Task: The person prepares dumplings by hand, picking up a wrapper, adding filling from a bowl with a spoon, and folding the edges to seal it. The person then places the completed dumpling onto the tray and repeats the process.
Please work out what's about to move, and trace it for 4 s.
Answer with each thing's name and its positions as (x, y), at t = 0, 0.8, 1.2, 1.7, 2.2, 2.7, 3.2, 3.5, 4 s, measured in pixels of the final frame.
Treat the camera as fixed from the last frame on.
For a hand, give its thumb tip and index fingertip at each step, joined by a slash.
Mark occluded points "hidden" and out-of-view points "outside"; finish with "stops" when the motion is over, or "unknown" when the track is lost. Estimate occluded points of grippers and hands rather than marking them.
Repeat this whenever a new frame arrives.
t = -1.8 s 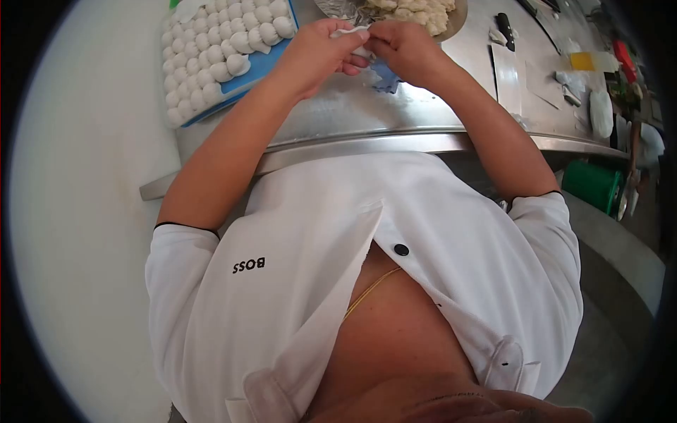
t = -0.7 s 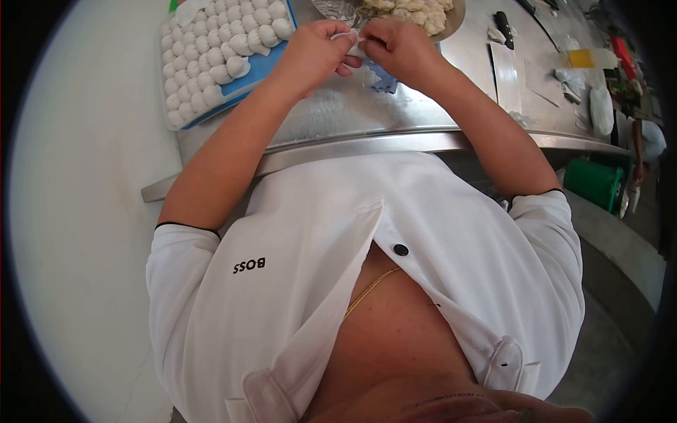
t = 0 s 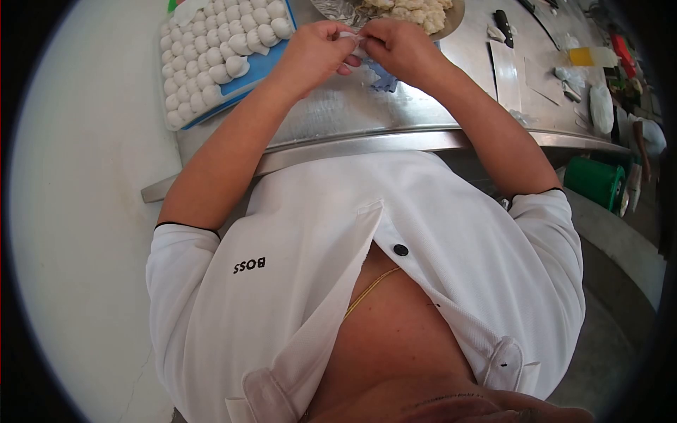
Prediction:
white dumpling: (353, 43) (355, 27) (350, 31) (352, 24) (355, 29) (324, 38) (255, 53) (248, 59) hidden
left hand: (358, 38)/(357, 36) (338, 15)/(352, 23) (338, 15)/(356, 22) (348, 15)/(349, 14) (346, 15)/(362, 21) (317, 19)/(330, 29) (223, 63)/(212, 59) (235, 68)/(228, 50) (230, 69)/(228, 52)
right hand: (365, 39)/(363, 33) (371, 28)/(368, 35) (373, 32)/(366, 40) (371, 9)/(370, 24) (368, 25)/(362, 25) (344, 32)/(342, 30) (255, 51)/(265, 46) (246, 57)/(260, 51) (242, 62)/(251, 55)

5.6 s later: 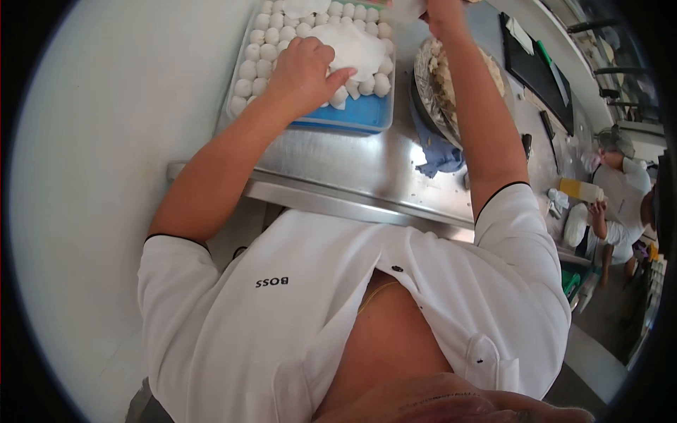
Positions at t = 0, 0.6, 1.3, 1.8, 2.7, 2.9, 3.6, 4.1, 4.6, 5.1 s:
white dumpling wrapper: (407, 10) (387, 155) (419, 139) (415, 131) (419, 120) (415, 114) (433, 113) (438, 135) stops
metal spoon: hidden (462, 140) (469, 145) (475, 138) (448, 144) (448, 144) (463, 132) hidden hidden hidden
left hand: (348, 68)/(328, 59) (396, 142)/(393, 144) (426, 117)/(423, 121) (429, 111)/(424, 116) (424, 85)/(425, 90) (414, 80)/(417, 87) (426, 78)/(449, 94) (443, 106)/(450, 114) (446, 120)/(448, 126) (444, 125)/(442, 130)
right hand: outside (461, 157)/(470, 150) (495, 176)/(489, 159) (495, 165)/(487, 149) (470, 178)/(464, 158) (474, 184)/(471, 164) (475, 155)/(478, 143) (453, 148)/(453, 142) (452, 142)/(449, 139) (448, 144)/(447, 144)

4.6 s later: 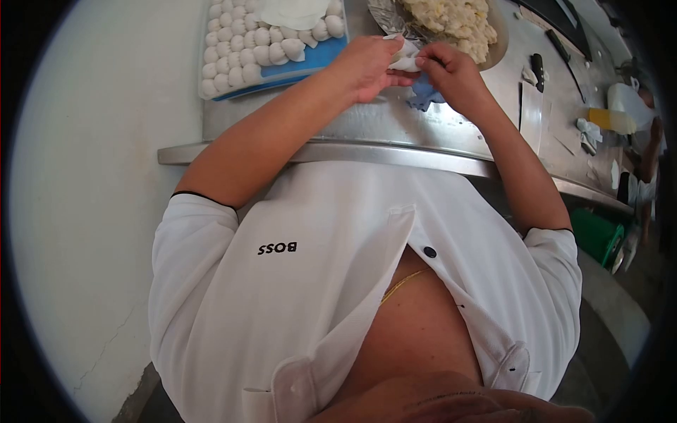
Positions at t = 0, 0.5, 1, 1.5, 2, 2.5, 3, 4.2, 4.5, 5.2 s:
white dumpling wrapper: (405, 56) (403, 56) (408, 57) (411, 63) (414, 62) (413, 66) (414, 68) (416, 60) (415, 64) (421, 48)
left hand: (402, 34)/(413, 43) (403, 41)/(409, 50) (413, 47)/(411, 54) (411, 48)/(413, 54) (418, 51)/(417, 54) (418, 55)/(416, 56) (417, 56)/(414, 55) (410, 43)/(423, 54) (412, 47)/(424, 58) (413, 32)/(417, 32)
right hand: (421, 58)/(420, 57) (419, 63)/(422, 65) (423, 61)/(422, 61) (423, 60)/(422, 60) (425, 60)/(424, 62) (423, 61)/(424, 61) (425, 62)/(425, 60) (431, 55)/(427, 64) (424, 57)/(420, 63) (433, 45)/(430, 51)

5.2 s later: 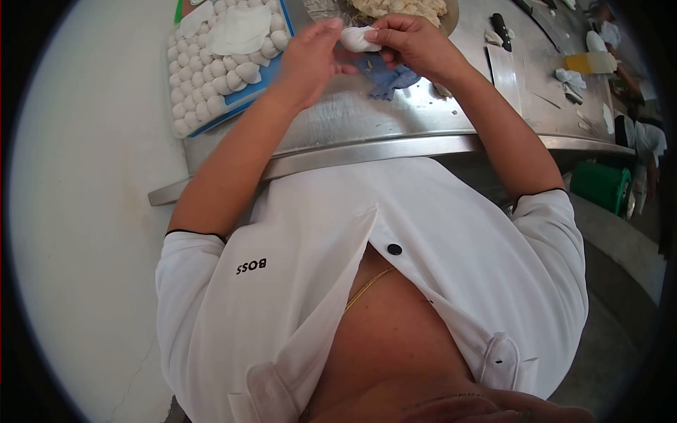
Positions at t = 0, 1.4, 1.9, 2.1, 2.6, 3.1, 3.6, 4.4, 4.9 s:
white dumpling wrapper: (359, 39) (317, 50) (261, 62) (260, 64) (262, 66) (264, 68) (264, 68) (264, 68) hidden
white dumpling wrapper: hidden hidden hidden hidden hidden hidden hidden outside (293, 66)
left hand: (344, 26)/(352, 24) (294, 40)/(312, 43) (245, 75)/(236, 61) (245, 77)/(239, 61) (243, 76)/(236, 62) (213, 60)/(209, 62) (193, 59)/(192, 64) (218, 39)/(239, 48) (291, 62)/(297, 79)
right hand: (369, 32)/(370, 39) (320, 61)/(319, 38) (257, 66)/(269, 59) (257, 65)/(270, 58) (246, 65)/(260, 59) (210, 22)/(218, 17) (199, 23)/(206, 18) outside (421, 56)/(423, 40)

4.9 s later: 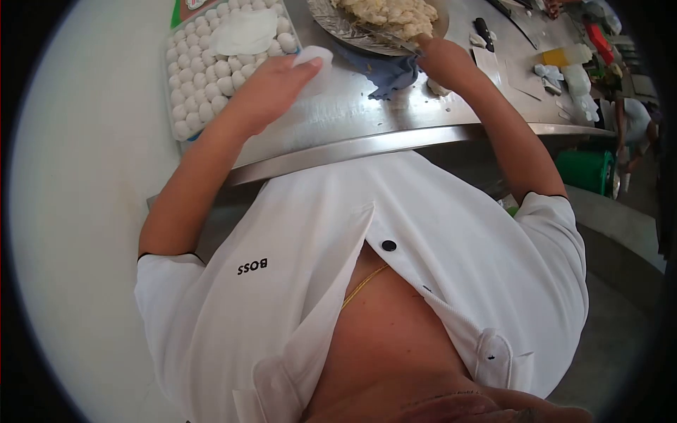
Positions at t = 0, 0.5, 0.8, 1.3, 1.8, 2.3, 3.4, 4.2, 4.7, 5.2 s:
white dumpling wrapper: (314, 62) (329, 63) (324, 72) (320, 65) (335, 54) (322, 34) (326, 26) (338, 32) (343, 33) (345, 34)
metal spoon: (400, 41) (400, 49) (393, 44) (392, 45) (389, 53) (380, 52) hidden hidden hidden hidden
left hand: (315, 57)/(315, 76) (326, 41)/(331, 49) (328, 46)/(332, 56) (320, 40)/(325, 53) (326, 17)/(332, 22) (303, 4)/(327, 7) outside (334, 13)/(343, 19) (344, 21)/(348, 29) (347, 23)/(349, 29)
right hand: (421, 58)/(421, 44) (435, 72)/(431, 66) (425, 63)/(423, 63) (418, 57)/(413, 53) (427, 67)/(413, 64) (429, 74)/(416, 63) (350, 37)/(351, 25) (358, 37)/(359, 34) stops

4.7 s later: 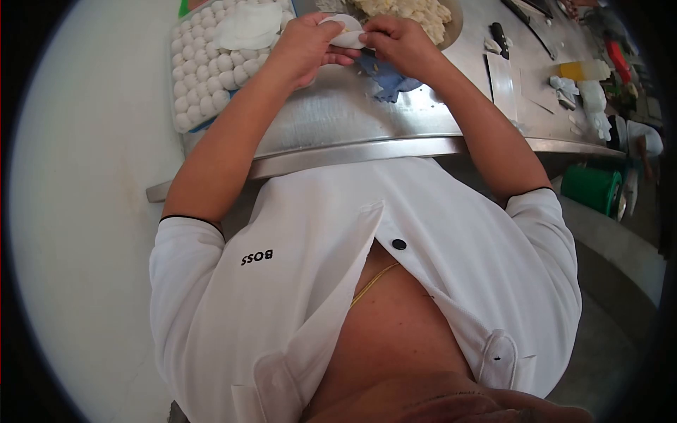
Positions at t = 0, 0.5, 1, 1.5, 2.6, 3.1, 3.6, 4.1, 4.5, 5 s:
white dumpling wrapper: (345, 32) (347, 33) (350, 38) (355, 39) (358, 36) (360, 39) (360, 43) (353, 40) (356, 41) (356, 29)
left hand: (346, 19)/(351, 27) (349, 21)/(352, 27) (351, 25)/(354, 31) (352, 25)/(354, 29) (353, 32)/(358, 26) (357, 33)/(359, 31) (356, 35)/(359, 32) (343, 21)/(362, 30) (347, 24)/(365, 33) (348, 16)/(352, 14)
right hand: (365, 36)/(365, 36) (364, 38)/(363, 36) (365, 38)/(363, 36) (367, 37)/(367, 36) (370, 33)/(367, 30) (370, 34)/(368, 29) (369, 38)/(368, 31) (369, 37)/(364, 45) (365, 32)/(362, 38) (366, 20)/(369, 41)

